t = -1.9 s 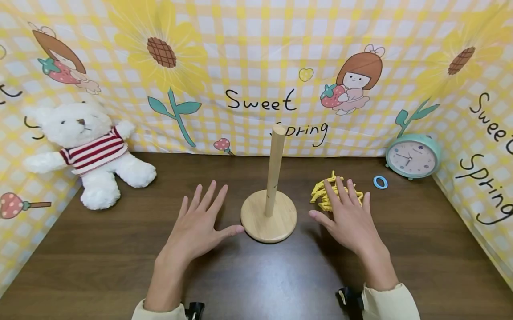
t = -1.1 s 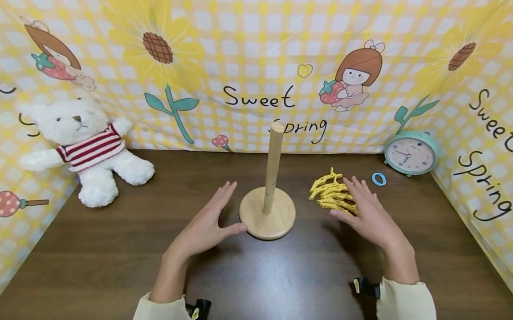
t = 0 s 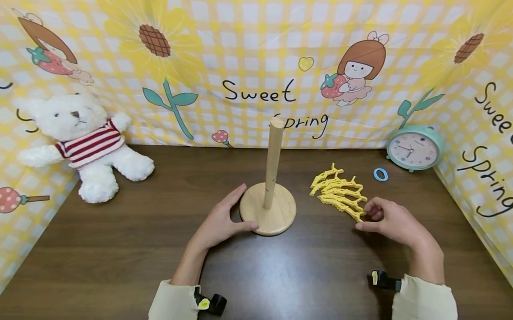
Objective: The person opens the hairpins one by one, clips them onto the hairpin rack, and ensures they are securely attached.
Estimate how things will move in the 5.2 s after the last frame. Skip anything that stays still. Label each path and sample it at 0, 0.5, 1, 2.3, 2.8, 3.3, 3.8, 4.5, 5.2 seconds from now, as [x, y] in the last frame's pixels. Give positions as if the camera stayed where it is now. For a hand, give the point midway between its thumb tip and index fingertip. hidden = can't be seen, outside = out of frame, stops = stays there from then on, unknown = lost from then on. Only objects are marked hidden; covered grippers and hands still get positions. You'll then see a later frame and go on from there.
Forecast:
yellow hair clip: [342, 206] [342, 205] [343, 206] [316, 180] [309, 176] [294, 179] [284, 181] [276, 184] [275, 188]
right hand: [348, 218] [350, 219] [351, 216] [327, 183] [319, 179] [302, 183] [289, 185] [284, 186] [285, 191]

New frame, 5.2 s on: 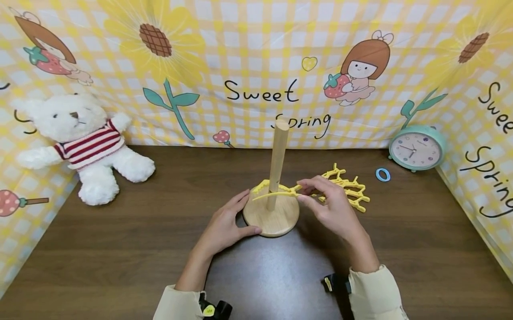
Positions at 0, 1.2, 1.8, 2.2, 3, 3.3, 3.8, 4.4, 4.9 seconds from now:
yellow hair clip: hidden hidden [343, 200] [343, 200] [343, 200] [341, 200] [339, 204] [338, 196] [335, 185]
right hand: [288, 192] [307, 187] [339, 185] [350, 193] [348, 199] [347, 203] [344, 207] [343, 203] [342, 193]

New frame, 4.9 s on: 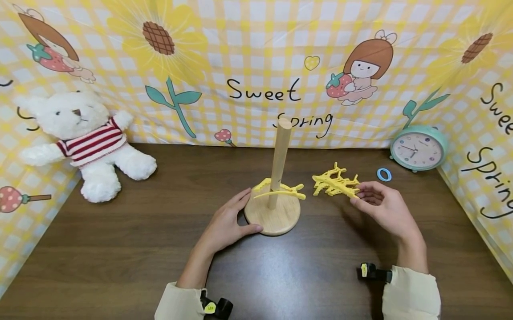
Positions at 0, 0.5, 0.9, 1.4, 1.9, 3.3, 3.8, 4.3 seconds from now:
yellow hair clip: [336, 184] [330, 172] [319, 174] [308, 174] [291, 180] [281, 183] stops
right hand: [343, 193] [338, 176] [327, 180] [313, 184] [296, 189] [291, 189] [291, 186] [288, 186]

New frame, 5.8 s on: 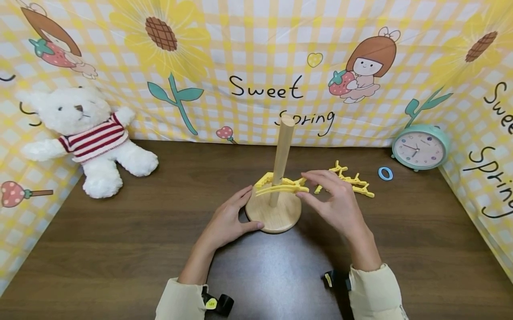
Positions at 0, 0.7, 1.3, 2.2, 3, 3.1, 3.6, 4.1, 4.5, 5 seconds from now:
yellow hair clip: hidden [346, 188] [346, 188] [348, 189] [344, 189] [343, 187] [340, 178] [334, 169] [328, 168] [310, 173]
right hand: [290, 185] [325, 177] [344, 178] [352, 189] [351, 191] [350, 189] [347, 181] [343, 174] [337, 174] [321, 179]

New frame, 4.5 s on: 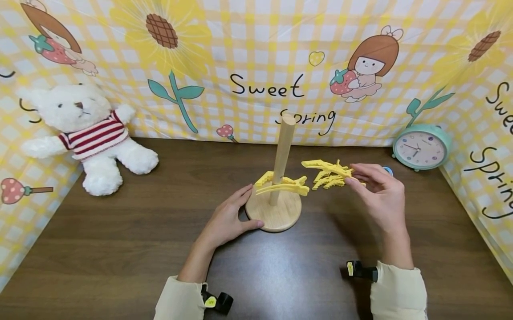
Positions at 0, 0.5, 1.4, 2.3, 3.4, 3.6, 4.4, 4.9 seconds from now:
yellow hair clip: [329, 167] [311, 172] [286, 176] [282, 180] stops
right hand: [338, 173] [322, 178] [293, 182] [290, 181] [289, 179] [293, 176] [332, 167] [345, 171]

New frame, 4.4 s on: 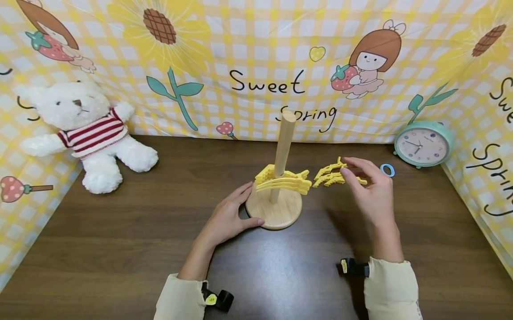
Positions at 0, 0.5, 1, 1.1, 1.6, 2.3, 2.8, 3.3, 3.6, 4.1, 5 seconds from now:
yellow hair clip: [340, 178] [340, 178] [340, 178] [340, 178] [340, 182] [336, 179] [334, 176] [332, 169] [333, 161] [319, 165] [288, 171]
right hand: [333, 164] [346, 169] [349, 173] [349, 175] [348, 182] [345, 181] [341, 177] [342, 172] [344, 168] [332, 171] [301, 178]

